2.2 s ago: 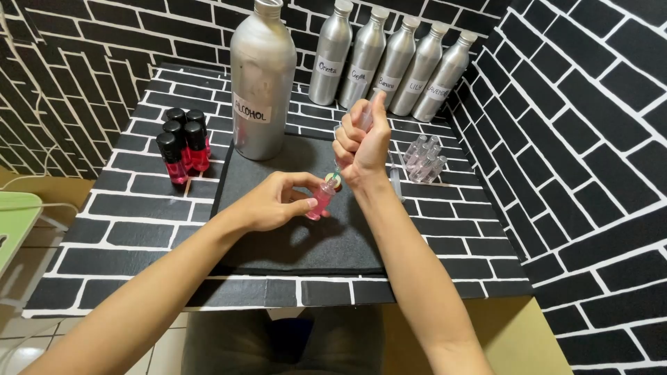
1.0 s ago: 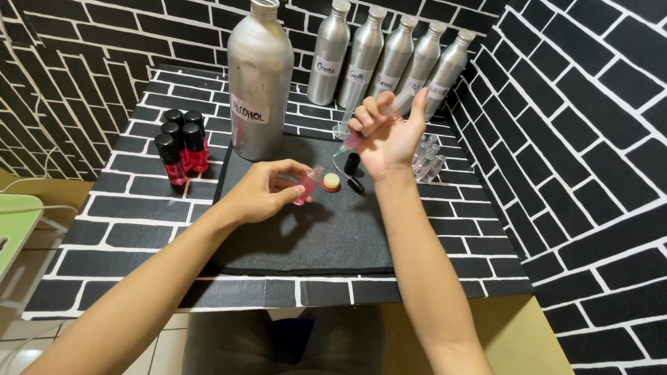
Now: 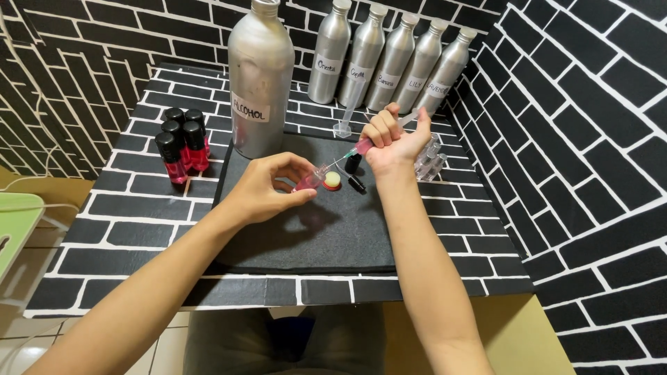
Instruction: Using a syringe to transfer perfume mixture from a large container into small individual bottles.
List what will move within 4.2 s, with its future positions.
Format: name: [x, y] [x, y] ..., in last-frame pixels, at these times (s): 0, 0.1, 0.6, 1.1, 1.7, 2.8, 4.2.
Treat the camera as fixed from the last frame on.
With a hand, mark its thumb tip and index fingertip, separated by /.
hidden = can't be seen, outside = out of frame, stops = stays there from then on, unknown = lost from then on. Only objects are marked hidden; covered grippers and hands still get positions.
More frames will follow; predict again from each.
clear syringe with green needle hub: [380, 134] [380, 134] [380, 136] [380, 136] [380, 137] [379, 139] [352, 126]
right hand: [424, 107]/[396, 106] [421, 108]/[395, 108] [418, 110]/[397, 112] [417, 111]/[399, 112] [414, 112]/[400, 113] [408, 112]/[399, 109] [373, 95]/[366, 86]

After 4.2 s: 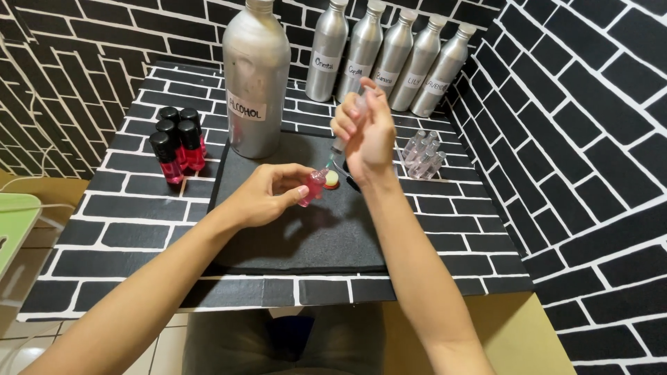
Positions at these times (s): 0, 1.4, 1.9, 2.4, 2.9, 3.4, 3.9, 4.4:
small glass bottle of pink perfume: [313, 187] [317, 203] [317, 204] [317, 203] [316, 204] [317, 203] [307, 188] [307, 187]
clear syringe with green needle hub: [349, 124] [342, 134] [343, 134] [343, 133] [343, 134] [344, 133] [353, 121] [366, 143]
left hand: [308, 191]/[318, 177] [316, 205]/[328, 195] [316, 204]/[327, 195] [316, 205]/[329, 196] [316, 205]/[327, 197] [316, 205]/[327, 197] [306, 189]/[315, 176] [305, 190]/[312, 177]
right hand: [370, 91]/[363, 82] [358, 91]/[335, 93] [364, 89]/[338, 95] [369, 89]/[339, 102] [370, 88]/[338, 103] [373, 88]/[338, 106] [414, 74]/[355, 97] [413, 107]/[384, 114]

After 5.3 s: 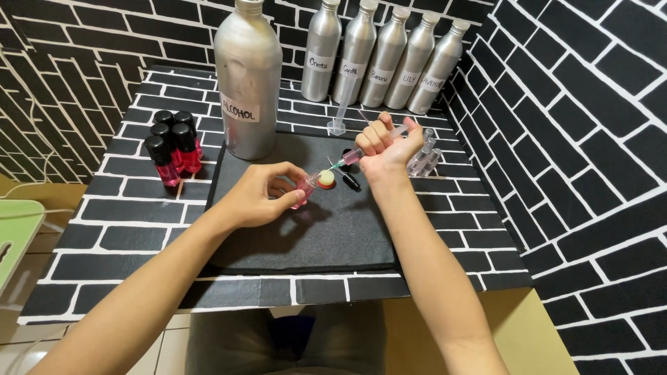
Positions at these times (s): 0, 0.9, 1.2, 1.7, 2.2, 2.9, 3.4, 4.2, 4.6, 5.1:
clear syringe with green needle hub: [370, 147] [371, 146] [371, 146] [371, 145] [371, 145] [370, 136] [337, 129] [339, 133] [346, 131] [368, 126]
right hand: [407, 116]/[387, 119] [405, 117]/[390, 115] [403, 117]/[389, 113] [399, 117]/[388, 111] [394, 118]/[388, 110] [403, 101]/[386, 97] [338, 114]/[345, 100] [340, 137]/[335, 112] [348, 132]/[346, 107] [373, 125]/[377, 106]

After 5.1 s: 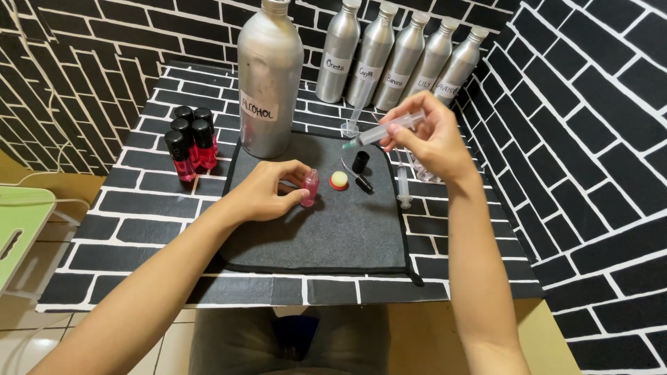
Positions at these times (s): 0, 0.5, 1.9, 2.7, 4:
small glass bottle of pink perfume: [310, 189] [311, 192] [307, 185] [304, 187] [298, 166]
clear syringe with green needle hub: [387, 129] [378, 148] [408, 171] hidden hidden
black spray pump with dip tube: [364, 183] [364, 183] [364, 183] [365, 179] [362, 151]
left hand: [308, 193]/[314, 176] [310, 197]/[315, 181] [307, 190]/[312, 173] [311, 203]/[310, 173] [307, 177]/[303, 155]
right hand: [392, 128]/[396, 110] [378, 154]/[377, 141] [406, 153]/[415, 151] [363, 175]/[367, 167] [359, 151]/[355, 149]

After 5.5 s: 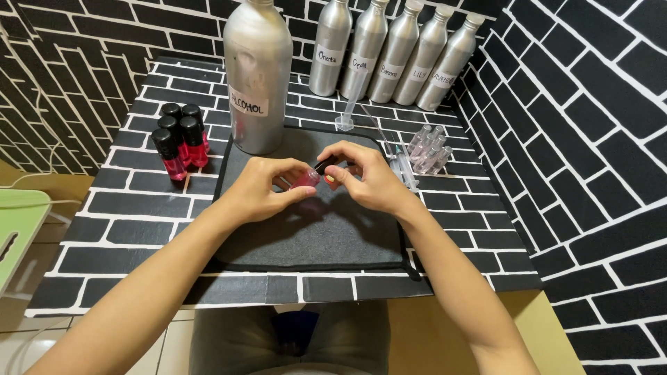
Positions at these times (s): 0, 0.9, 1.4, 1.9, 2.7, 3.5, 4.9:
small glass bottle of pink perfume: [303, 181] [300, 180] [308, 191] [306, 186] [316, 193] [309, 211] [308, 213]
black spray pump with dip tube: [325, 165] [322, 165] [326, 179] [327, 175] [330, 170] [312, 195] [311, 197]
large aluminium bottle labelled ALCOHOL: [257, 78] [257, 78] [257, 78] [257, 78] [257, 78] [257, 78] [282, 78]
left hand: [314, 192]/[314, 173] [311, 191]/[310, 171] [318, 203]/[319, 182] [315, 198]/[316, 177] [315, 200]/[319, 176] [311, 231]/[303, 203] [300, 128]/[255, 54]
right hand: [326, 167]/[319, 161] [330, 170]/[317, 151] [321, 172]/[334, 189] [325, 175]/[319, 168] [329, 172]/[325, 165] [341, 168]/[336, 156] [332, 185]/[333, 167]

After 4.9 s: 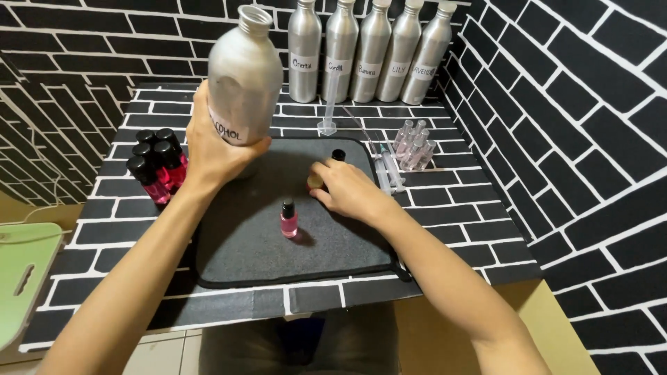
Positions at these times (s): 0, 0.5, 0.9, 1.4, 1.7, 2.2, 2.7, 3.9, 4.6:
large aluminium bottle labelled ALCOHOL: [242, 94] [258, 131] [255, 129] [274, 138] [278, 142] [277, 145] [268, 143] [265, 140] [263, 140]
red-rimmed bottle cap with cream plug: [315, 182] [313, 183] [327, 140] [346, 96] [341, 100] [334, 107] [326, 105] [319, 94] [315, 96]
left hand: [269, 140]/[214, 73] [271, 181]/[232, 104] [263, 179]/[227, 104] [266, 189]/[241, 113] [264, 193]/[245, 117] [265, 195]/[247, 119] [255, 198]/[246, 118] stops
right hand: [313, 192]/[313, 174] [311, 194]/[308, 175] [323, 146]/[327, 125] [344, 109]/[360, 71] [343, 110]/[346, 73] [340, 124]/[332, 89] [336, 123]/[324, 91] [326, 102]/[317, 78] [334, 102]/[317, 78]

